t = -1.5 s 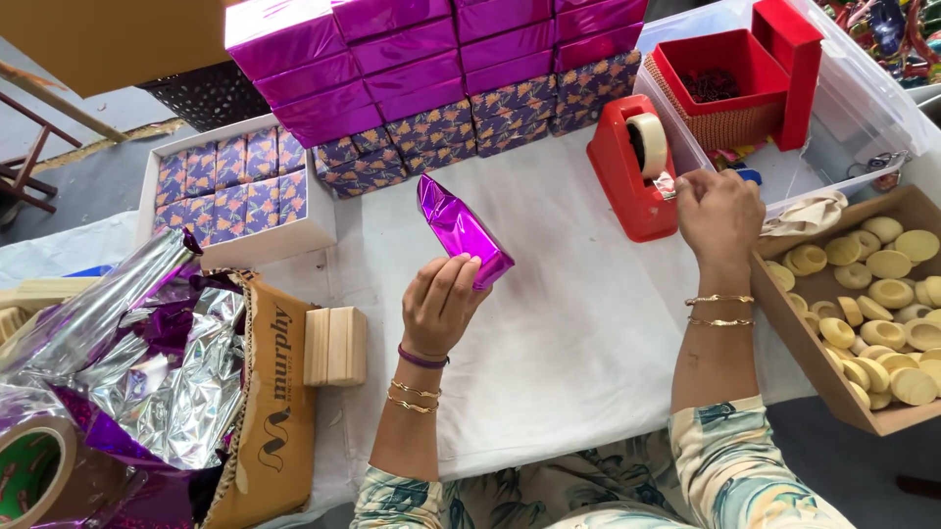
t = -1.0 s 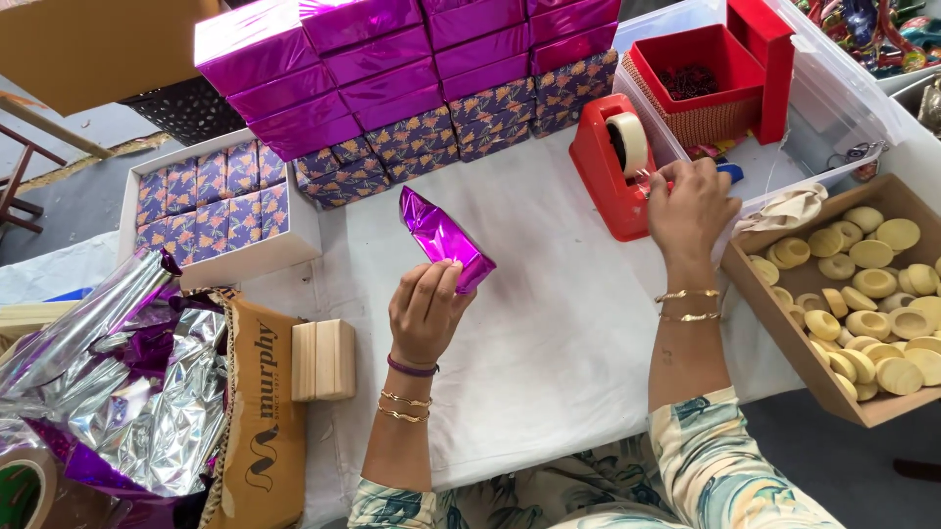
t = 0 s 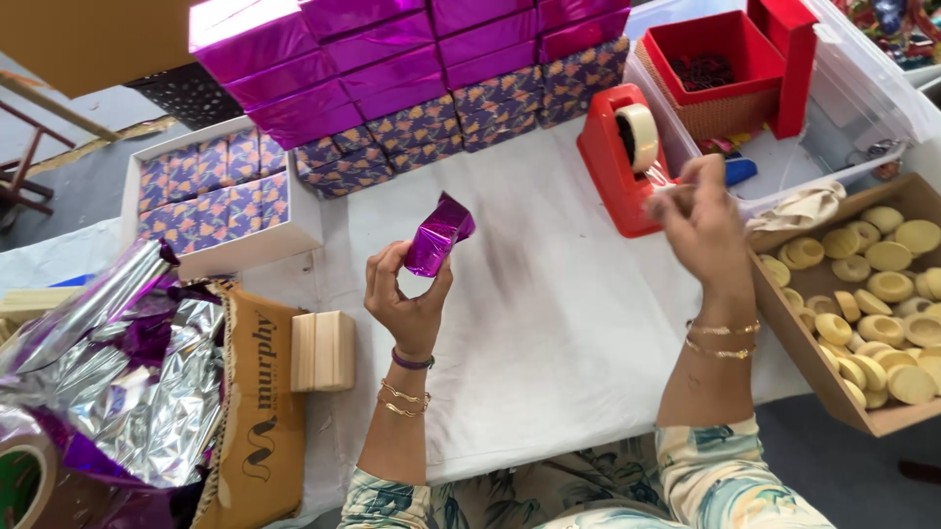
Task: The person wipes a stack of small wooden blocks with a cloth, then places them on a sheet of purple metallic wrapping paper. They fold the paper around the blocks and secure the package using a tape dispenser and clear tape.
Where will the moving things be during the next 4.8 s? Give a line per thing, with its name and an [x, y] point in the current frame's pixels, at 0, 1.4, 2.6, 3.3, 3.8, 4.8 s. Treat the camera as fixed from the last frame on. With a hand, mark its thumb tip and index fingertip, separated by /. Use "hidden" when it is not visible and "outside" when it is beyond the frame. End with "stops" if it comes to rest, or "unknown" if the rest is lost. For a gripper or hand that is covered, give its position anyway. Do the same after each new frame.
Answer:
purple foil-wrapped package: [437, 240] [485, 244] [507, 233] [484, 275] [471, 269] [470, 270]
piece of clear tape: [662, 187] [498, 251] hidden hidden hidden hidden
left hand: [446, 258]/[414, 245] [496, 268]/[464, 245] [468, 271]/[431, 227] [455, 290]/[453, 281] [470, 269]/[449, 223] [472, 266]/[457, 231]
right hand: [647, 201]/[676, 183] [496, 256]/[524, 248] [501, 261]/[508, 218] [506, 299]/[491, 268] [490, 297]/[479, 264] [491, 304]/[476, 270]

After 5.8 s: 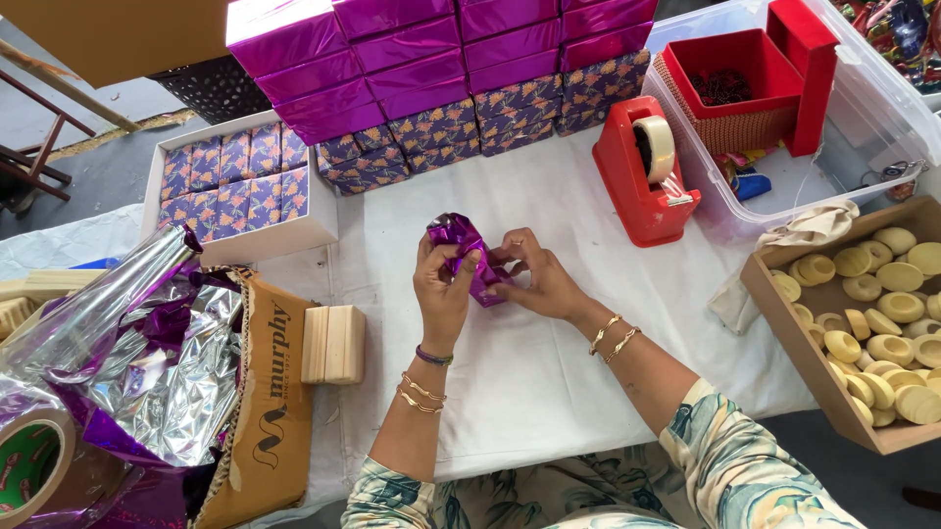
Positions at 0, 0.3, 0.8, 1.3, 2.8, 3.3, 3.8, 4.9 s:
purple foil-wrapped package: [470, 262] [484, 269] [509, 265] [495, 265] [486, 273] [490, 280] [496, 278] [501, 275]
left hand: [479, 253]/[472, 253] [491, 259]/[477, 249] [506, 289]/[464, 225] [490, 268]/[476, 271] [471, 252]/[474, 242] [466, 255]/[472, 246] [476, 258]/[478, 248] [471, 262]/[489, 239]
right hand: [492, 290]/[505, 249] [499, 279]/[487, 246] [520, 249]/[511, 251] [505, 263]/[511, 248] [490, 291]/[505, 251] [494, 297]/[479, 267] [499, 287]/[495, 256] [512, 279]/[503, 269]

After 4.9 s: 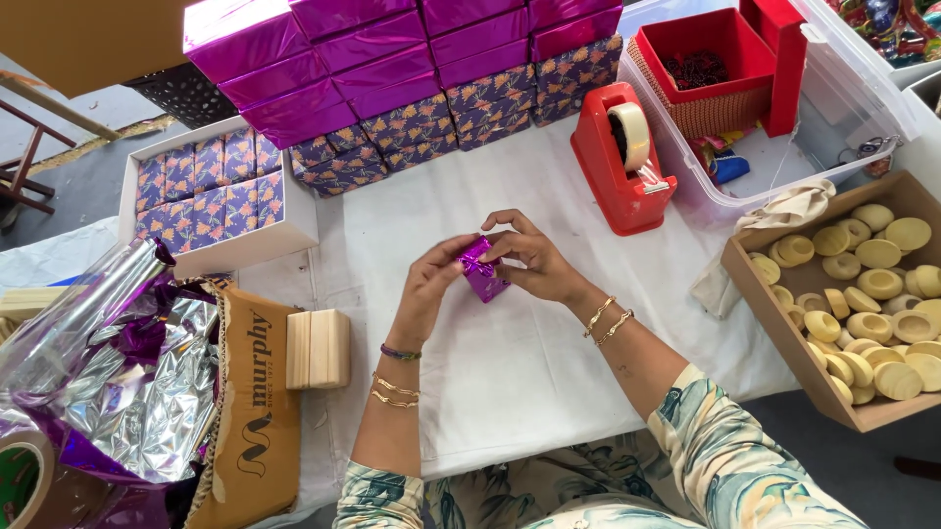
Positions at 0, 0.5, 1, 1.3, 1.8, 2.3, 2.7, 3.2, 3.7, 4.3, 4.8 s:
piece of clear tape: hidden hidden hidden hidden hidden hidden [661, 182] [642, 168] [650, 170] [665, 205] [494, 266]
left hand: [451, 257]/[468, 233] [457, 257]/[471, 250] [486, 270]/[475, 255] [468, 263]/[471, 248] [476, 269]/[476, 261] [470, 263]/[473, 259] [478, 267]/[477, 268] [476, 269]/[476, 271] [475, 268]/[476, 268] [484, 273]/[479, 269] [482, 275]/[477, 263]
right hand: [494, 272]/[484, 262] [491, 276]/[490, 276] [486, 272]/[484, 240] [487, 278]/[481, 247] [492, 271]/[477, 257] [494, 263]/[486, 242] [681, 183]/[686, 179] [650, 171]/[656, 168] [660, 176]/[676, 160] [654, 204]/[690, 184] [498, 268]/[520, 250]

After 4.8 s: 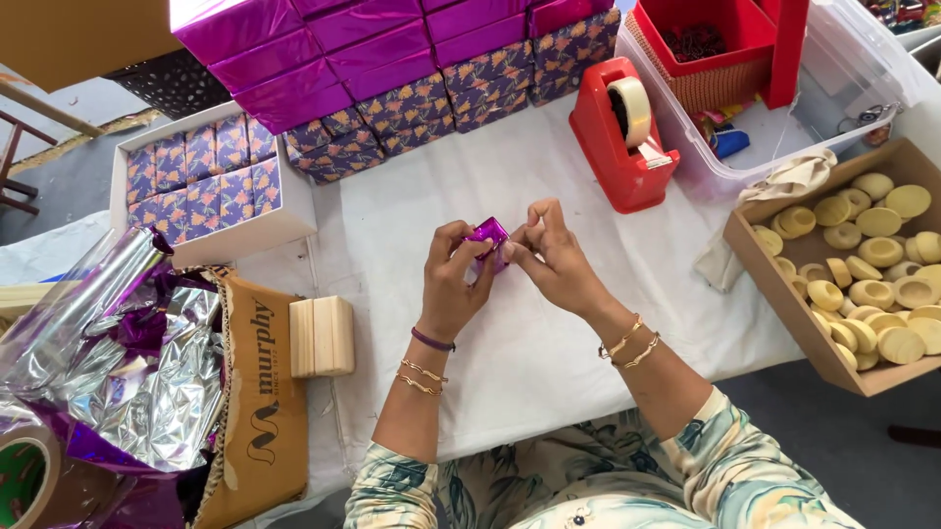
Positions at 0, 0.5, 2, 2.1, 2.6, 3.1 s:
purple foil-wrapped package: [488, 245] [488, 245] [501, 242] [506, 238] [492, 253] [498, 252]
left hand: [493, 255]/[488, 242] [494, 255]/[489, 244] [484, 267]/[480, 209] [460, 254]/[451, 197] [482, 288]/[464, 220] [479, 291]/[445, 208]
right hand: [508, 247]/[532, 228] [503, 235]/[521, 212] [503, 267]/[504, 234] [504, 268]/[506, 235] [521, 277]/[519, 198] [526, 278]/[522, 235]

